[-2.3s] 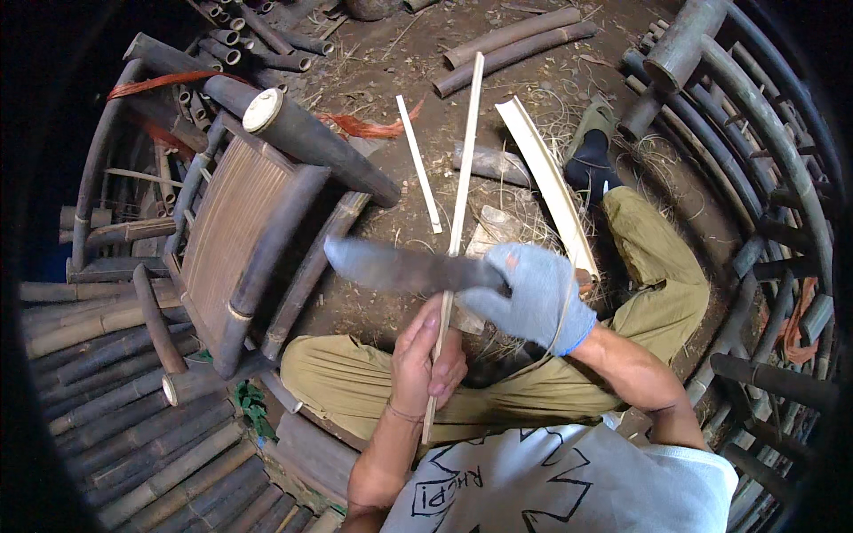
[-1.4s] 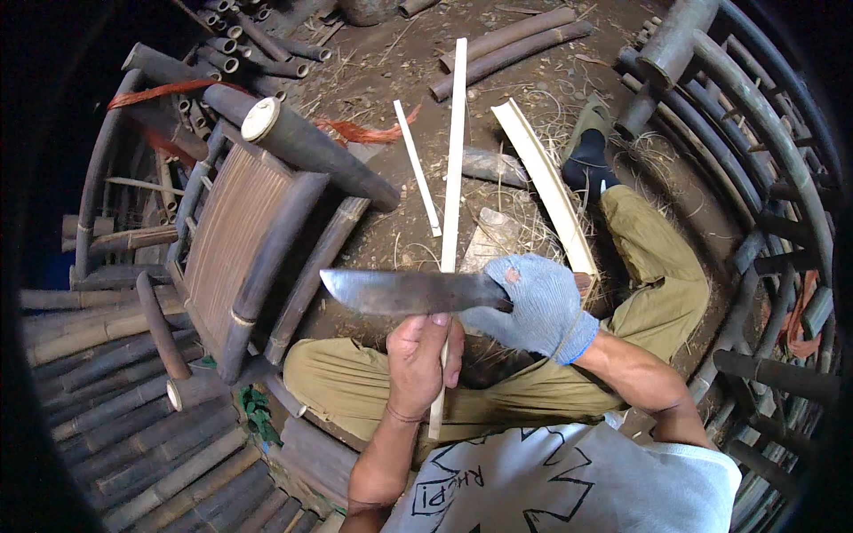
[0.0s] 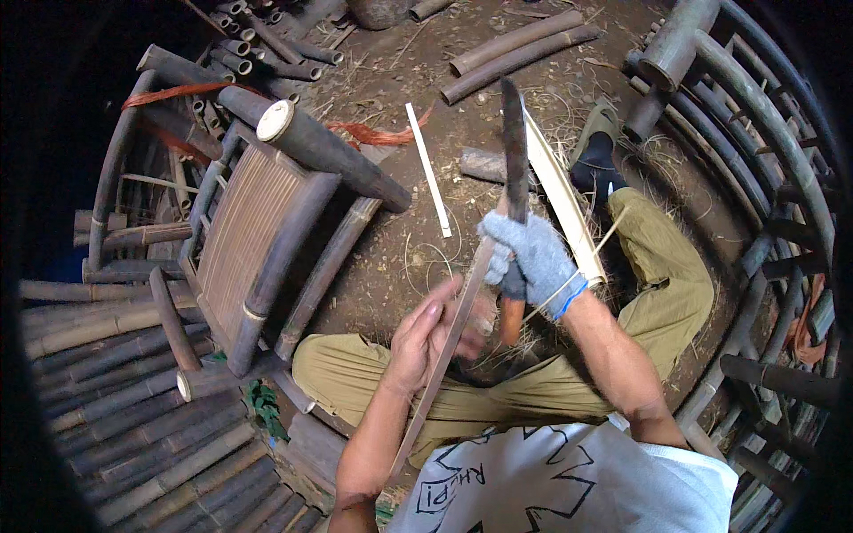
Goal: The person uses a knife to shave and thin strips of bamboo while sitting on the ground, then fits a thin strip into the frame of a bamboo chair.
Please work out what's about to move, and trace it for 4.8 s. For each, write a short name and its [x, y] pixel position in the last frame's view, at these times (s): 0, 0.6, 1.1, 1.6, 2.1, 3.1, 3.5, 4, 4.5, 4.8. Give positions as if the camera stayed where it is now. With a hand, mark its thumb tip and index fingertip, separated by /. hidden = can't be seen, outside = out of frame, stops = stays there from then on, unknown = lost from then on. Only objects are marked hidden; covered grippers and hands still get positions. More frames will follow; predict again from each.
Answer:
large knife with wooden handle: [516, 200] [472, 255] [492, 209] [477, 228] [498, 193] [461, 268] [578, 131] [469, 259] [530, 181] [488, 268]
thin bamboo strip: [460, 320] [446, 283] [446, 313] [438, 269] [461, 283] [449, 293] [454, 317] [460, 290] [424, 277] [425, 241]
left hand: [445, 312]/[469, 297] [442, 336]/[446, 314] [431, 390]/[433, 366] [427, 335]/[445, 320] [446, 357]/[451, 326] [426, 336]/[448, 312] [409, 397]/[439, 374] [448, 342]/[463, 324] [419, 321]/[433, 302] [432, 262]/[431, 254]
right hand: [485, 222]/[490, 233] [472, 278]/[503, 265] [493, 246]/[521, 238] [497, 258]/[521, 250] [508, 227]/[533, 225] [468, 299]/[500, 283] [567, 169]/[580, 178] [483, 281]/[515, 266] [528, 215]/[541, 227] [490, 262]/[496, 247]

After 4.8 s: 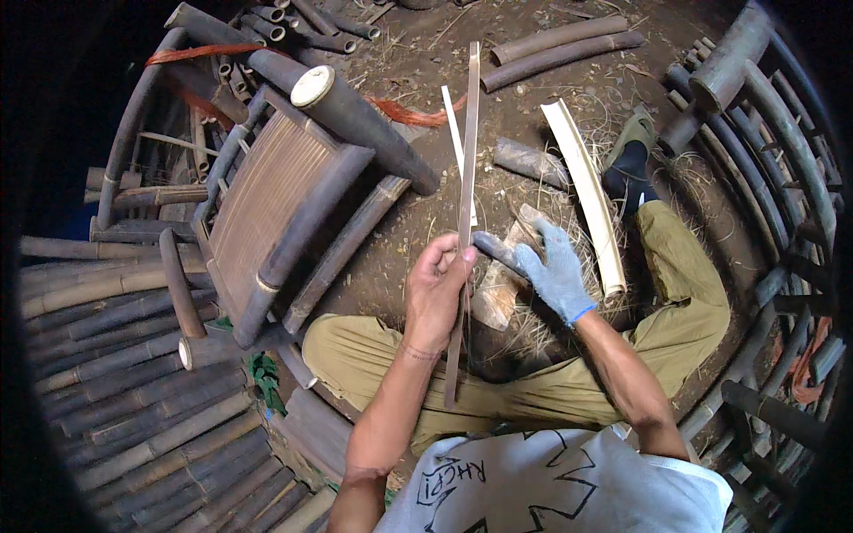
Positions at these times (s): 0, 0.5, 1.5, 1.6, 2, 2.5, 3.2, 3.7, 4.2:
large knife with wooden handle: [513, 261] [541, 282] stops
thin bamboo strip: [465, 227] [413, 235] [280, 238] [264, 273] [219, 158] [233, 165] [237, 166] [239, 162] [242, 173]
left hand: [470, 249]/[469, 240] [423, 236]/[417, 231] [280, 248]/[209, 261] [308, 242]/[246, 227] [222, 136]/[232, 152] [240, 130]/[250, 149] [243, 151]/[254, 120] [243, 151]/[259, 125] [270, 132]/[258, 137]
right hand: [523, 256]/[529, 241] [645, 204]/[640, 218] [418, 303]/[428, 298] [396, 295]/[412, 292] [349, 30]/[351, 26] [315, 86]/[315, 75] [316, 97]/[313, 83] stops

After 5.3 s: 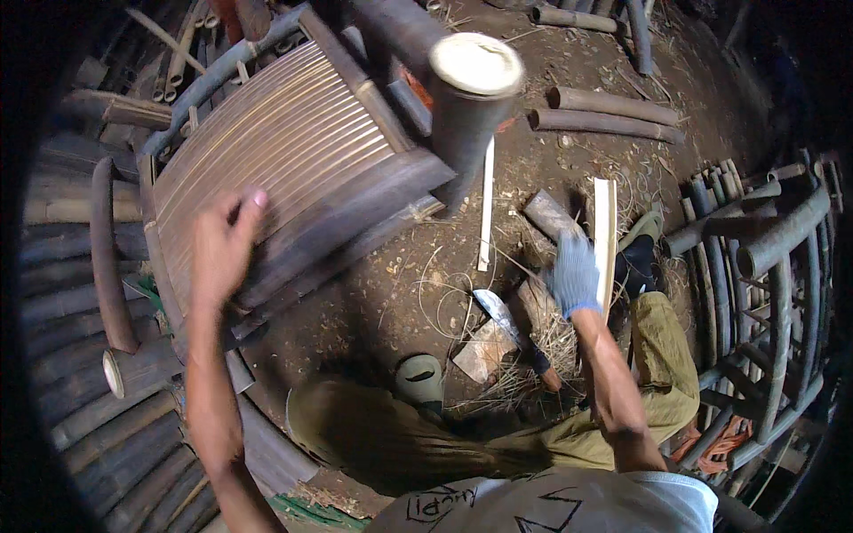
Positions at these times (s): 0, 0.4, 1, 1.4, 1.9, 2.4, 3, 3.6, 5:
large knife with wooden handle: [520, 338] [502, 336] [597, 245] [582, 285] [626, 315] [588, 338] [594, 336] [574, 301] [531, 349]
thin bamboo strip: [486, 203] [475, 170] [562, 221] [543, 236] [561, 277] [563, 317] [576, 312] [589, 256] [561, 321]
left hand: [262, 197]/[255, 195] [484, 265]/[466, 257] [516, 348]/[526, 338] [603, 193]/[580, 152] [578, 297]/[581, 272] [591, 325]/[603, 320] [594, 332]/[611, 312] [659, 250]/[633, 230] [590, 340]/[577, 337]
right hand: [549, 258]/[559, 242] [529, 366]/[535, 354] [592, 266]/[584, 252] [559, 349]/[565, 332] [623, 392]/[646, 348] [610, 416]/[620, 381] [611, 410]/[619, 379] [588, 358]/[581, 355] [547, 380]/[545, 380]

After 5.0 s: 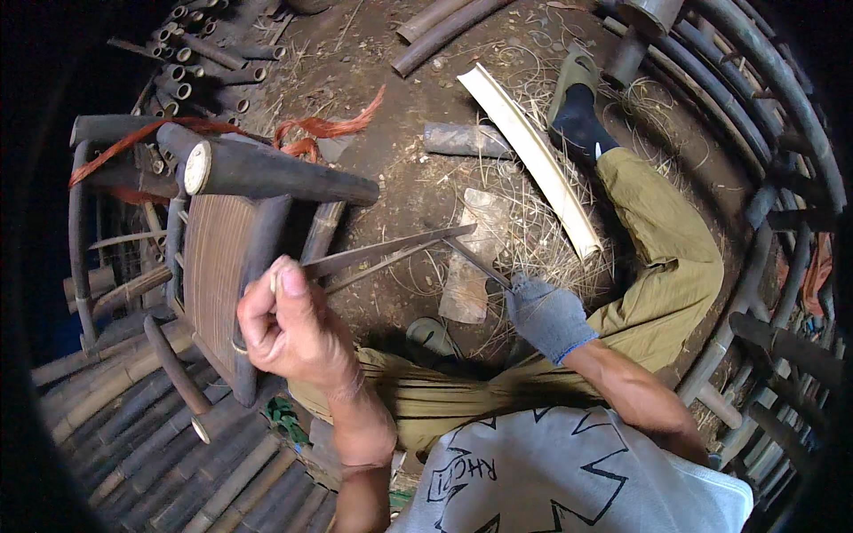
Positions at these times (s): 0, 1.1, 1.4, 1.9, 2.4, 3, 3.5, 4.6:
large knife with wooden handle: [490, 272] [567, 252] [487, 256] [480, 258] [492, 246] [554, 148] [445, 299] [451, 256]
thin bamboo strip: [373, 251] [347, 268] [382, 278] [390, 267] [394, 261] [398, 148] [403, 252] [410, 266]
narrow pale bamboo sliver: [380, 265] [390, 227] stops
left hand: [279, 277]/[272, 279] [185, 378]/[224, 336] [269, 394]/[305, 344] [271, 388]/[305, 351] [287, 377]/[317, 343] [437, 208]/[434, 193] [420, 320]/[435, 327] [414, 342]/[434, 329]
right hand: [511, 298]/[517, 297] [560, 258]/[569, 263] [505, 270]/[515, 273] [503, 274]/[514, 275] [508, 259]/[515, 261] [564, 190]/[580, 161] [456, 317]/[483, 291] [476, 283]/[504, 263]

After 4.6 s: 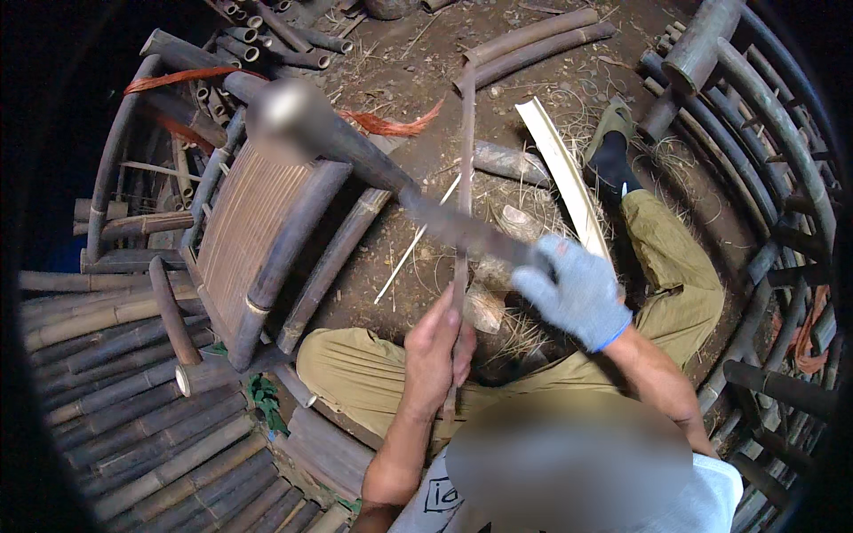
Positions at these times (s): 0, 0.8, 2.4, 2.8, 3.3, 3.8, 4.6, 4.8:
large knife with wooden handle: [500, 245] [583, 114] [526, 186] [585, 139] [553, 160] [482, 247] [563, 165] [479, 288]
thin bamboo strip: [462, 247] [495, 268] [488, 263] [363, 259] [483, 307] [458, 271] [449, 277] [458, 250]
left hand: [452, 318]/[471, 311] [438, 410]/[447, 379] [462, 355]/[474, 330] [404, 376]/[410, 350] [459, 347]/[484, 325] [455, 326]/[457, 302] [436, 363]/[444, 338] [447, 307]/[465, 313]
right hand: [520, 271]/[544, 260] [585, 142]/[596, 157] [531, 219]/[557, 210] [577, 167]/[587, 195] [523, 175]/[525, 193] [496, 275]/[527, 257] [565, 192]/[580, 191] [496, 310]/[524, 289]

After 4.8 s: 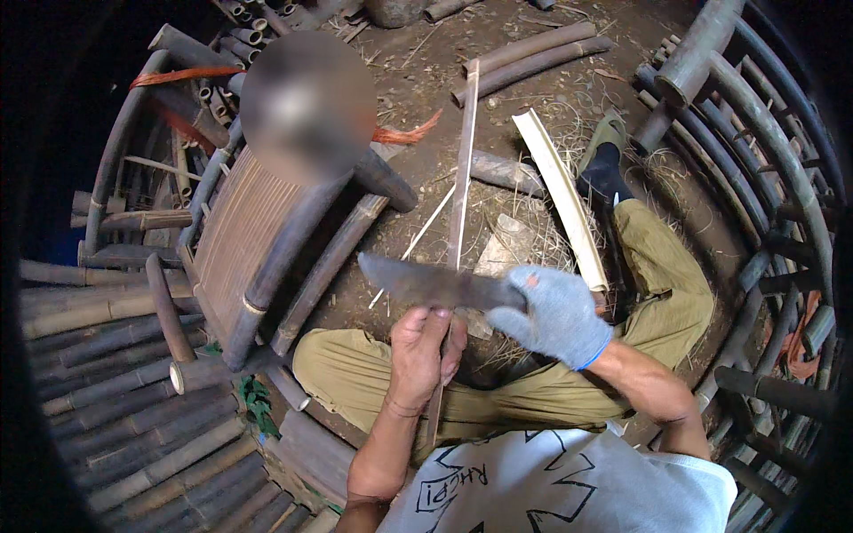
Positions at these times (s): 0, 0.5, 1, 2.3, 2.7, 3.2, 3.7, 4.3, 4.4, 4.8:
large knife with wooden handle: [473, 292] [522, 196] [499, 266] [463, 294] [515, 202] [527, 256] [492, 266] stops
thin bamboo strip: [454, 253] [474, 283] [471, 299] [466, 286] [474, 319] [198, 342] [146, 174] [223, 188] [224, 185] [232, 186]
left hand: [443, 307]/[460, 313] [450, 361]/[453, 328] [435, 396]/[440, 364] [446, 351]/[458, 327] [441, 394]/[455, 375] [182, 362]/[193, 314] [153, 179]/[154, 184] [222, 185]/[222, 190] [224, 184]/[224, 190] [238, 178]/[239, 182]
right hand: [490, 312]/[517, 292] [526, 232]/[551, 223] [534, 240]/[551, 229] [483, 308]/[513, 285] [528, 234]/[542, 226] [530, 257]/[545, 237] [302, 67]/[303, 34] [280, 114]/[278, 95] stops

